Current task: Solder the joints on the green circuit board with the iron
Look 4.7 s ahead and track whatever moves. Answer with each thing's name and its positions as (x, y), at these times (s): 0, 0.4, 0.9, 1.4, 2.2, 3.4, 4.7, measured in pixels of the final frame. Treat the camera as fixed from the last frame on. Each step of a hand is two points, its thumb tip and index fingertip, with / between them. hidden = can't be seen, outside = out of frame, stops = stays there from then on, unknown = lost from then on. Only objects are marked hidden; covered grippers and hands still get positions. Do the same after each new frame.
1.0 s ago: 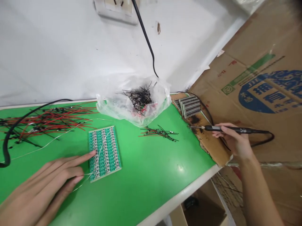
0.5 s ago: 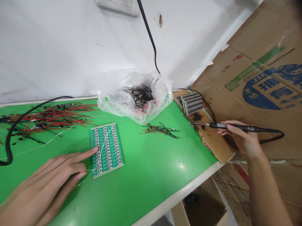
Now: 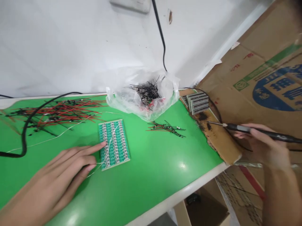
black soldering iron: (248, 129) (162, 153) (159, 153) stops
left hand: (89, 170)/(97, 166) (90, 172)/(94, 171) (90, 172)/(93, 174) (90, 172)/(93, 175) (91, 172)/(94, 173) stops
right hand: (249, 132)/(244, 126) (169, 154)/(161, 150) (160, 152)/(154, 150) stops

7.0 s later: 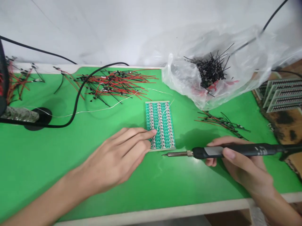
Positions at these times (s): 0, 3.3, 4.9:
black soldering iron: (220, 151) outside outside
thin silver solder wire: (152, 146) hidden (144, 149)
right hand: (224, 152)/(212, 144) outside outside

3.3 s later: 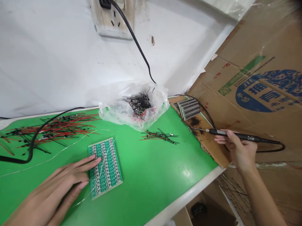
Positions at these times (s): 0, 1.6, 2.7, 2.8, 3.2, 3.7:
black soldering iron: (226, 134) (226, 141) (149, 147) (152, 147) (155, 145) (154, 141)
thin silver solder wire: hidden (91, 190) outside outside outside outside
right hand: (226, 131)/(221, 131) (229, 138)/(226, 141) (150, 141)/(147, 146) (152, 141)/(148, 146) (157, 138)/(153, 144) (154, 135)/(151, 140)

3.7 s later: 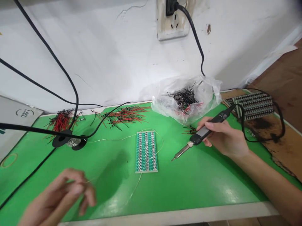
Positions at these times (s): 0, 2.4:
black soldering iron: (205, 131) (203, 139)
right hand: (206, 125)/(201, 130) (201, 134)/(196, 138)

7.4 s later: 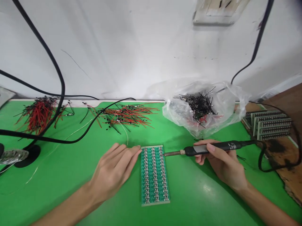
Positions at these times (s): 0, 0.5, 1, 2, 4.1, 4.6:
black soldering iron: (204, 148) (199, 147) (197, 147) (199, 148) stops
thin silver solder wire: (127, 139) (129, 138) (130, 138) (130, 137) (133, 151) (133, 151)
right hand: (207, 146)/(197, 145) (201, 146)/(193, 142) (198, 146)/(191, 142) (199, 144)/(192, 145) (199, 146)/(195, 146) (200, 146)/(195, 147)

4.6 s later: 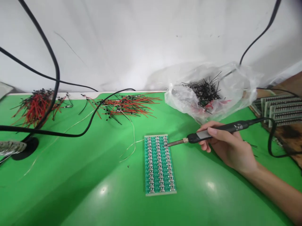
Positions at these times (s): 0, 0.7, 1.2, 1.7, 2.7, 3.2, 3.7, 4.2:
thin silver solder wire: (134, 139) (138, 141) (135, 127) (135, 130) stops
right hand: (207, 129)/(202, 133) (209, 129)/(202, 131) (208, 127)/(200, 128) (204, 129)/(197, 127) (203, 126)/(195, 128) (204, 126)/(196, 128) (203, 126)/(195, 129) (202, 126)/(196, 130)

